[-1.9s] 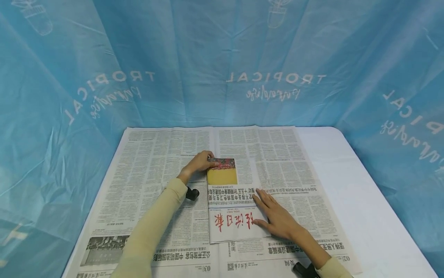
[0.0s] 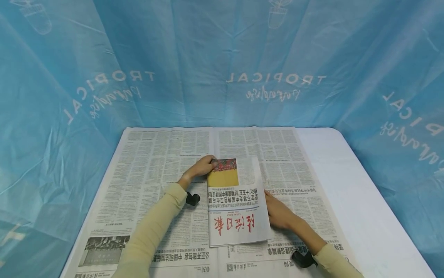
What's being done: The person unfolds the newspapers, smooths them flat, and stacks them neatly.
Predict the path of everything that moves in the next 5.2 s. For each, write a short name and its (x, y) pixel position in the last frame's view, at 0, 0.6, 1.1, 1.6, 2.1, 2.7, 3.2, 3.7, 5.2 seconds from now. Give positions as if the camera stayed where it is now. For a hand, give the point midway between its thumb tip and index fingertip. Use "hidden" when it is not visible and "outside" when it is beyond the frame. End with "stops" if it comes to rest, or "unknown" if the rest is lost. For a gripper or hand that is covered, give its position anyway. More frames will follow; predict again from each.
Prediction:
newspaper with red masthead: (237, 198) (235, 199) (235, 198) (236, 200) (229, 204) (219, 206) (219, 206) (221, 209) (226, 207)
left hand: (218, 165) (219, 163) (214, 163) (210, 162) (207, 169) (196, 180) (186, 177) (181, 177) (173, 177)

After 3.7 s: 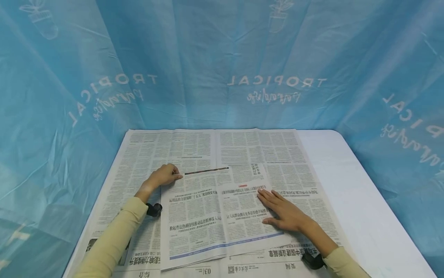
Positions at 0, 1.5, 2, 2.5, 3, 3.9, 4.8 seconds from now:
left hand: (182, 178) (174, 178) (176, 179) (177, 180) (175, 182) (177, 185) (179, 185)
right hand: (261, 208) (268, 209) (268, 207) (273, 193) (267, 181) stops

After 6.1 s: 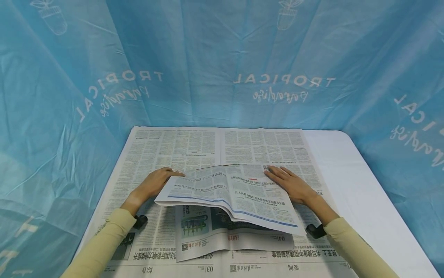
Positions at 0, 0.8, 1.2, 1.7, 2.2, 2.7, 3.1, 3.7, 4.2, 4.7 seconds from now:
newspaper with red masthead: (230, 201) (231, 204) (230, 207) (230, 208) (228, 203) (228, 200) (228, 192) stops
right hand: (269, 183) (272, 183) (272, 187) (275, 186) (278, 176) (276, 169) (275, 173) (273, 174) stops

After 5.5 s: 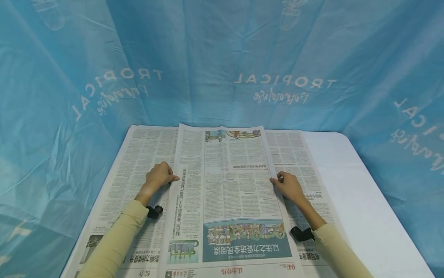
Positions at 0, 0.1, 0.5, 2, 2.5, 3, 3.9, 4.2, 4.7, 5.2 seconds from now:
left hand: (175, 178) (174, 178) (175, 179) (223, 169) (262, 174) (271, 172) (271, 173) (269, 173) (266, 172) (264, 172)
right hand: (274, 181) (275, 183) (278, 200) (280, 218) (282, 219) (283, 218) (282, 217) (282, 217) (284, 208) (280, 199)

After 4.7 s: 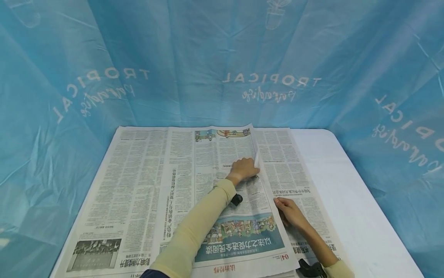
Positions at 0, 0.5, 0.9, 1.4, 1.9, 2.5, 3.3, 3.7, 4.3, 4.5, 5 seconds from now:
left hand: (256, 170) (254, 170) (250, 166) (236, 164) (218, 168) (210, 170) (171, 178) (160, 180) (150, 180) (145, 181) (128, 183)
right hand: (274, 204) (270, 196) (270, 197) (269, 197) (269, 192) (265, 180) (272, 181) (275, 177) (280, 178) (282, 178) (294, 179)

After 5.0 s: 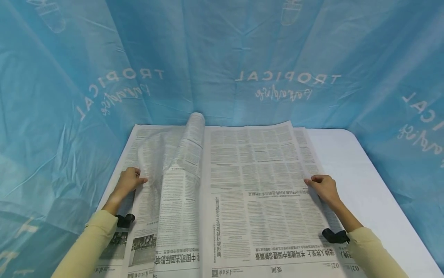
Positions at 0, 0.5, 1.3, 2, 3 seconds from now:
left hand: (143, 179) (128, 179) (120, 178) stops
right hand: (308, 181) (320, 181) (329, 184) (329, 185) (333, 186)

